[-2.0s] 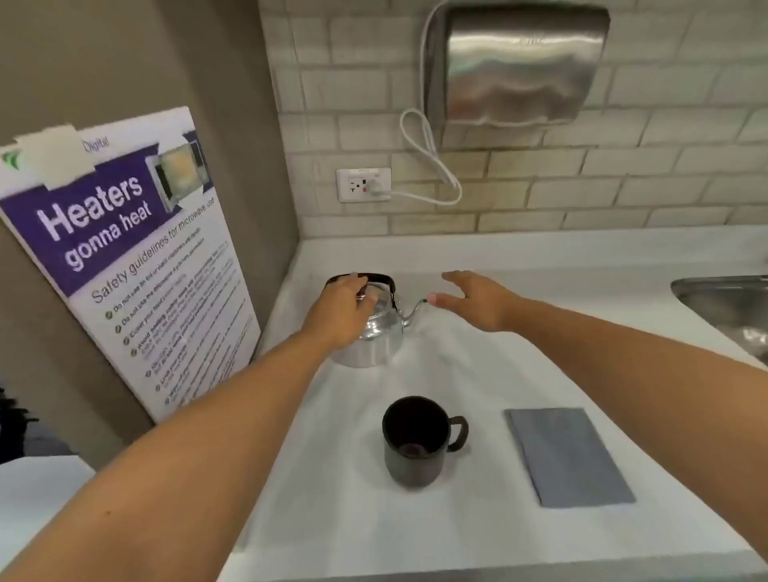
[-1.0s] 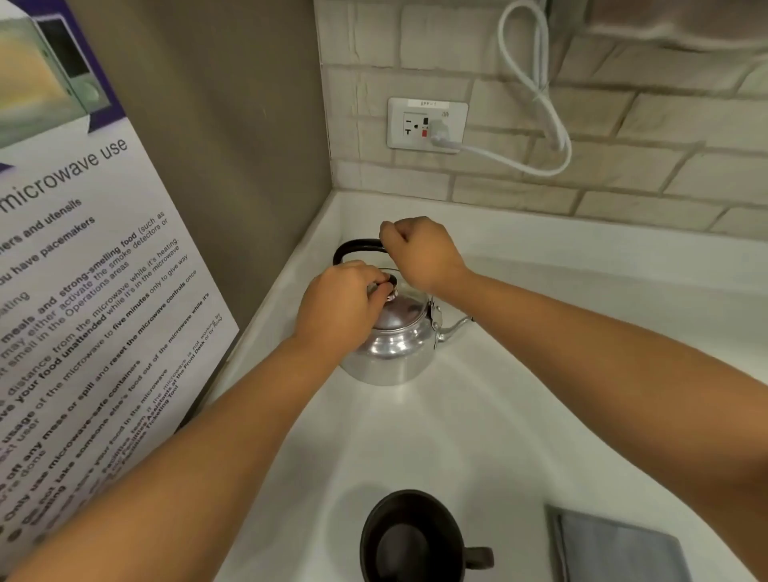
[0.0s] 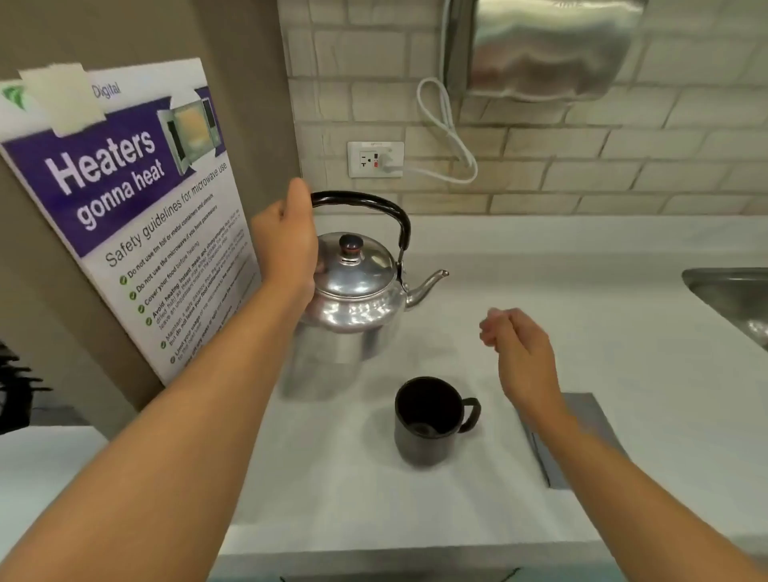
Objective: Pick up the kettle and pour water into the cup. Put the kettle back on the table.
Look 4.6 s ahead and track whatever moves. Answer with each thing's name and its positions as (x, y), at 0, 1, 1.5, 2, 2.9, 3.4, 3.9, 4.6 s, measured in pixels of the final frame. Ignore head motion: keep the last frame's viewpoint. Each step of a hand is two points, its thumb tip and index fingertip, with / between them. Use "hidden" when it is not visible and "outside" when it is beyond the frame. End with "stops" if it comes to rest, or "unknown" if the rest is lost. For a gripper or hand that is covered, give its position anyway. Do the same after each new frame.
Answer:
silver kettle with black handle: (349, 296) (362, 361) (361, 350) (349, 337) (353, 343) (356, 366) (362, 297) (366, 298)
dark brown mug: (428, 420) (464, 393) stops
left hand: (305, 187)/(293, 222) (360, 239)/(349, 285) (387, 232)/(364, 273) (391, 213)/(361, 250) (383, 225)/(357, 263) (336, 251)/(318, 280) (312, 204)/(314, 229) (334, 231)/(335, 245)
right hand: (492, 315)/(480, 332) (502, 354)/(506, 385) (499, 354)/(507, 388) (499, 355)/(505, 388) (499, 355)/(507, 388) (497, 354)/(498, 390) (486, 251)/(487, 282) (384, 230)/(388, 240)

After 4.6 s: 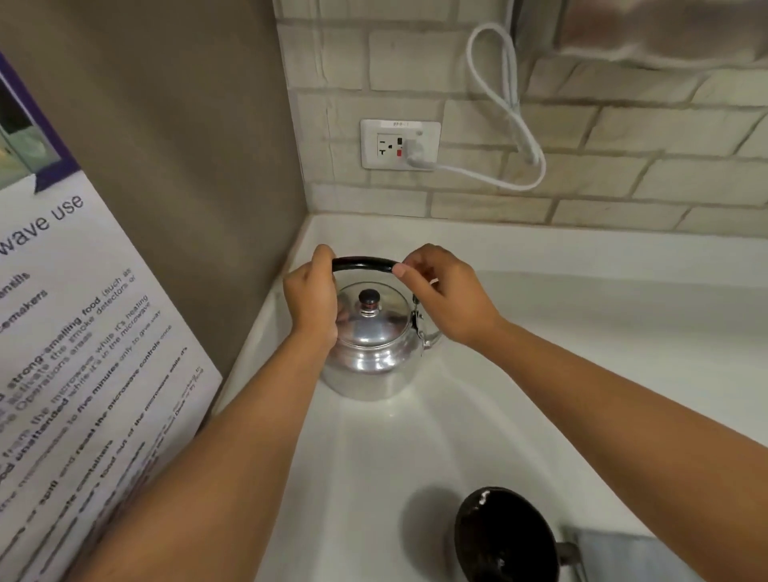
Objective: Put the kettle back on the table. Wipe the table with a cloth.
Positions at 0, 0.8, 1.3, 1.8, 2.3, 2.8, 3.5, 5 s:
gray folded cloth: (632, 559) (632, 559) (632, 559) outside (519, 406) (624, 492) outside (447, 409)
left hand: (329, 256)/(326, 281) (358, 251)/(325, 286) (367, 264)/(347, 280) (411, 516)/(392, 458) (412, 518)/(396, 460) (415, 519)/(394, 461) (353, 552)/(360, 508) (465, 470)/(483, 406)
right hand: (398, 265)/(404, 277) (395, 261)/(407, 287) (474, 291)/(467, 300) outside/(585, 540) (484, 427)/(478, 382) (601, 520)/(590, 454) outside outside/(583, 537)

